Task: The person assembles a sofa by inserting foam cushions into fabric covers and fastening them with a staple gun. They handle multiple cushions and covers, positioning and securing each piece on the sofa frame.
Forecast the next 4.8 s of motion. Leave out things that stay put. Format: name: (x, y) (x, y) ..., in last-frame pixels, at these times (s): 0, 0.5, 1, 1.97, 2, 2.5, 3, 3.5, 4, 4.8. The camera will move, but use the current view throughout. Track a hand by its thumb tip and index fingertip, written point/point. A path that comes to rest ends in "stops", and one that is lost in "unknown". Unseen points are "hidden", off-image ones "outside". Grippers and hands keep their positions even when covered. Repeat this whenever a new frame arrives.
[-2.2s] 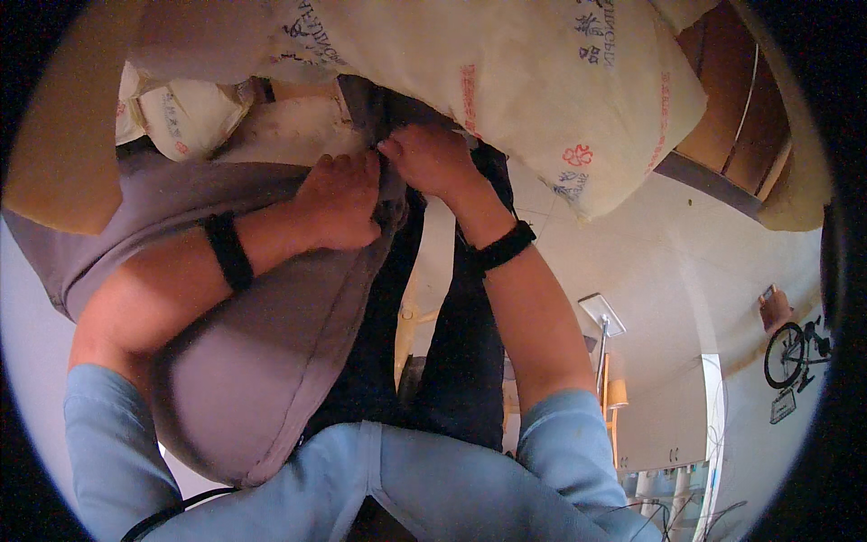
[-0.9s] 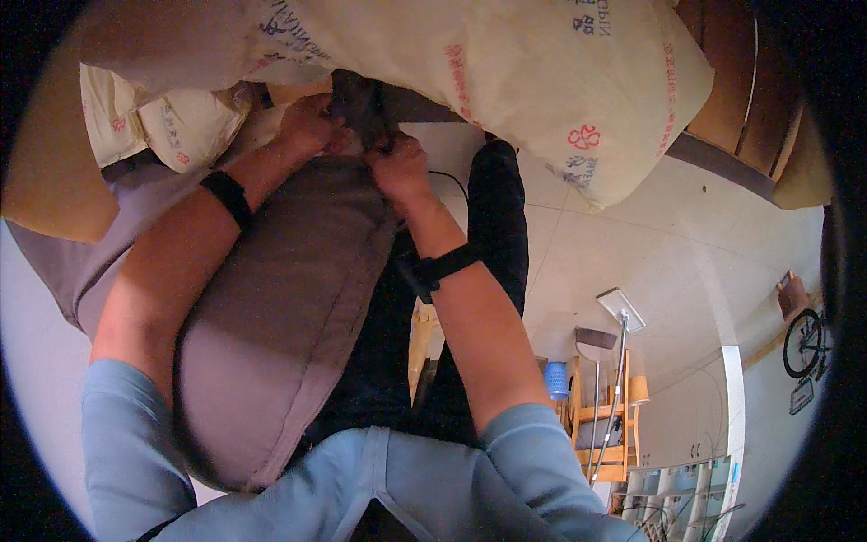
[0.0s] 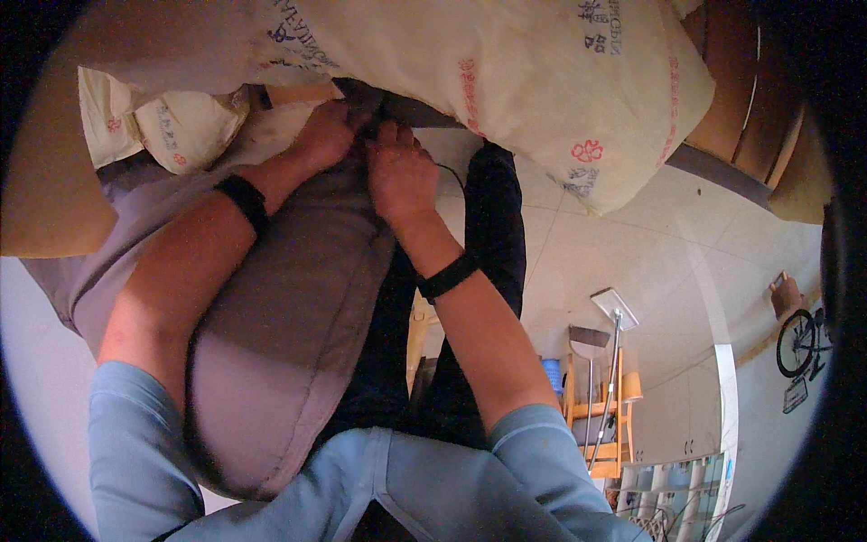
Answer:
left hand: (366, 117)/(351, 110) (371, 116)/(352, 115) (373, 120)/(358, 122) (360, 117)/(358, 108) (361, 116)/(358, 110) (354, 114)/(352, 121) (376, 154)/(378, 148) (395, 154)/(378, 137) (387, 164)/(370, 150) (369, 153)/(362, 140)
right hand: (371, 146)/(392, 136) (384, 149)/(389, 149) (375, 137)/(383, 142) (374, 137)/(396, 141) (371, 137)/(393, 140) (379, 178)/(385, 176) (381, 148)/(395, 152) (398, 169)/(406, 168) (391, 147)/(400, 149) (395, 141)/(406, 145)

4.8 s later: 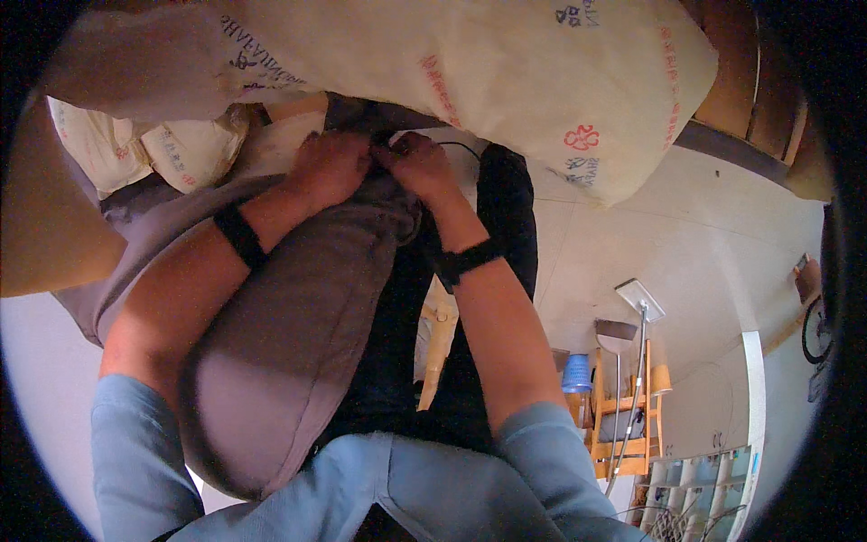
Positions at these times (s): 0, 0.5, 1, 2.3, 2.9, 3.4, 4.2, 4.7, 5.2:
small black thread snips: hidden (414, 160) (401, 147) (443, 221) hidden hidden hidden (438, 160) hidden
left hand: (365, 160)/(359, 147) (363, 143)/(384, 132) (367, 142)/(386, 129) (361, 137)/(370, 127) (393, 181)/(393, 166) (397, 172)/(395, 169) (408, 203)/(389, 201) (410, 197)/(406, 194) (406, 196)/(403, 180)
right hand: (392, 145)/(405, 147) (396, 164)/(394, 161) (399, 161)/(400, 148) (416, 231)/(421, 223) (415, 185)/(416, 178) (406, 185)/(403, 185) (393, 264)/(400, 237) (413, 160)/(417, 165) (425, 190)/(421, 194)

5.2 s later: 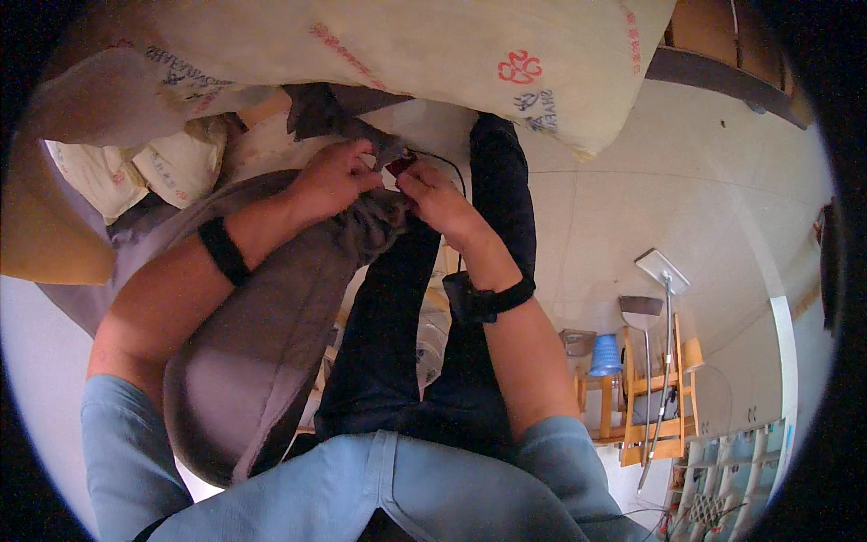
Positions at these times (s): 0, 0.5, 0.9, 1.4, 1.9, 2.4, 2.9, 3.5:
grey sofa cover with brown lining: (260, 318) (260, 317) (262, 317) (263, 316) (265, 317) (256, 317) (203, 403) (176, 486)
left hand: (379, 179)/(377, 164) (377, 182)/(374, 153) (378, 182)/(375, 152) (385, 183)/(381, 152) (386, 200)/(376, 152) (372, 209)/(350, 175) (300, 409)/(273, 368) outside
right hand: (402, 171)/(401, 176) (395, 173)/(392, 183) (382, 167)/(387, 177) (387, 163)/(388, 173) (389, 177)/(392, 188) (374, 209)/(375, 215) (350, 341)/(344, 347) (295, 515)/(304, 496)

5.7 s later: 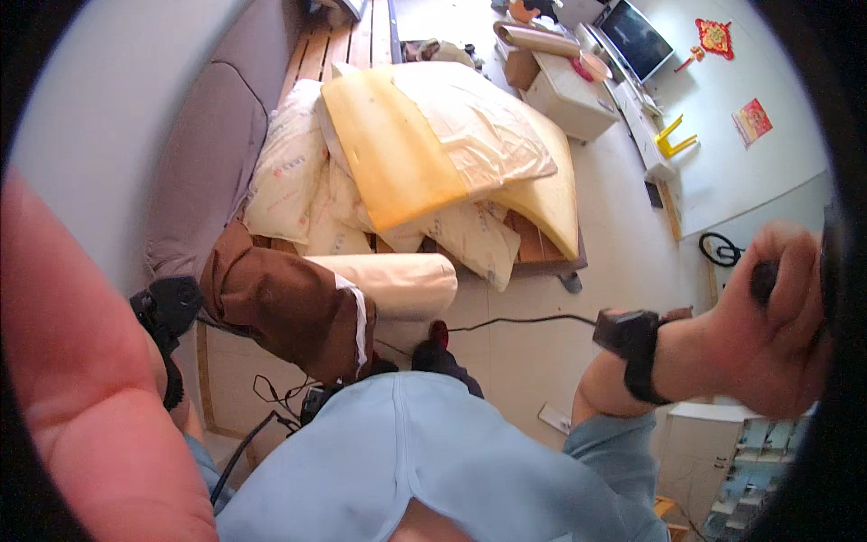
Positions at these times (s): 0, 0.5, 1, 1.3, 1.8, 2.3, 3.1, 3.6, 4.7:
grey sofa cover with brown lining: (282, 305) (282, 305) (282, 305) (282, 305) (264, 300) (161, 333) (185, 259) (119, 177) (207, 132)
small black thread snips: (764, 279) (624, 305) (578, 310) (564, 311) (492, 331) (420, 317) (326, 296) (335, 291) (327, 294)

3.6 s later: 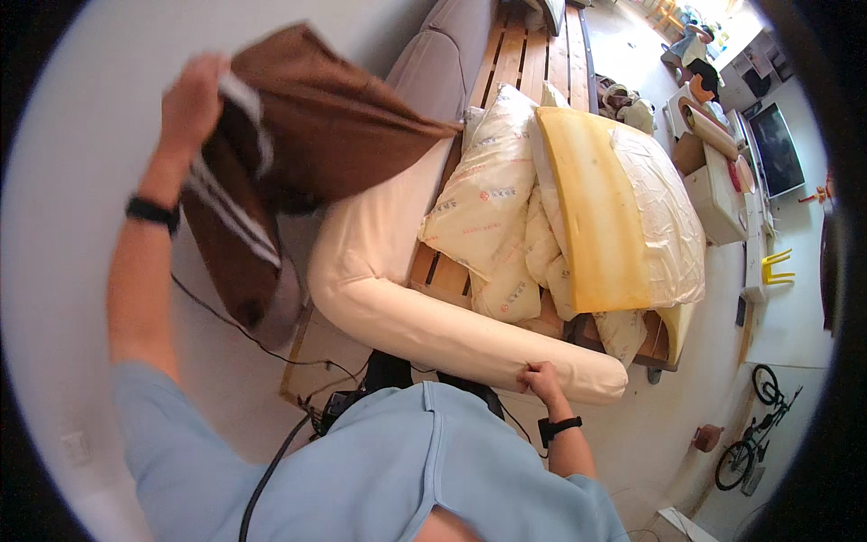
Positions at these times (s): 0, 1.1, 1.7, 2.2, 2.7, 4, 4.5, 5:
grey sofa cover with brown lining: (298, 142) (427, 123) stops
small black thread snips: (530, 367) (523, 368) (521, 477) (540, 509) (597, 513) (660, 538) outside outside
left hand: (218, 81)/(227, 65) (356, 335)/(363, 311) (458, 386)/(474, 386) (564, 463)/(568, 459) (644, 450)/(647, 443) (712, 486)/(712, 484) (717, 498)/(717, 495) (721, 493)/(722, 490)
right hand: (524, 377)/(523, 381) (517, 369)/(513, 370) (520, 472)/(522, 472) (543, 508)/(541, 506) (600, 513)/(598, 514) outside outside outside

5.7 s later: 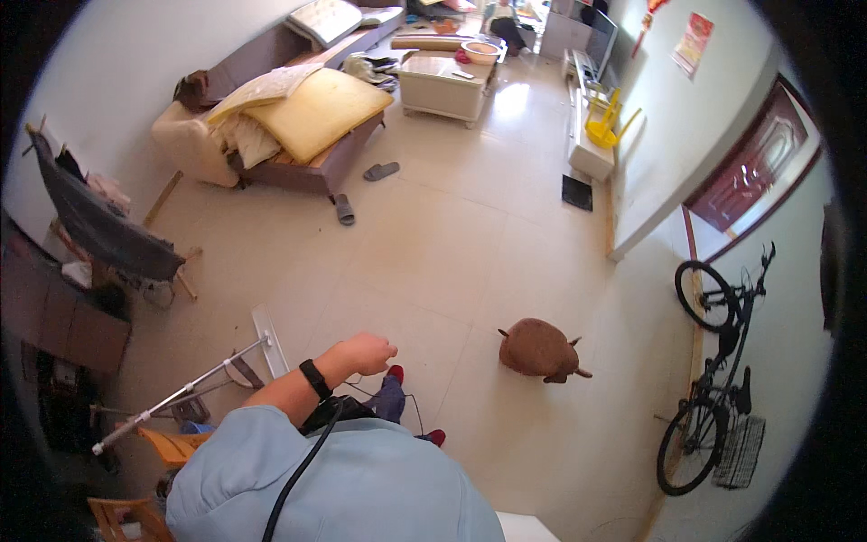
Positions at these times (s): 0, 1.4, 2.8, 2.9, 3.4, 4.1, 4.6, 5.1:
yellow foam cushion with white cloth patch: (264, 89) (264, 89) (264, 89) (264, 89) (259, 97) (245, 119) stops
large plain yellow foam cushion: (318, 111) (318, 111) (318, 111) (318, 111) (318, 111) (315, 121) (302, 96) (277, 24)
left hand: (383, 367)/(385, 358) (223, 211)/(225, 210) (240, 113)/(242, 116) (239, 115)/(244, 119) (227, 107)/(232, 110) (201, 126)/(200, 128) (254, 105)/(257, 94) (243, 78)/(245, 78)
right hand: (576, 501)/(575, 500) (352, 180)/(351, 184) (297, 107)/(302, 108) (299, 104)/(305, 105) (281, 104)/(285, 110) (272, 137)/(272, 147) (289, 75)/(293, 78) (226, 35)/(229, 29)

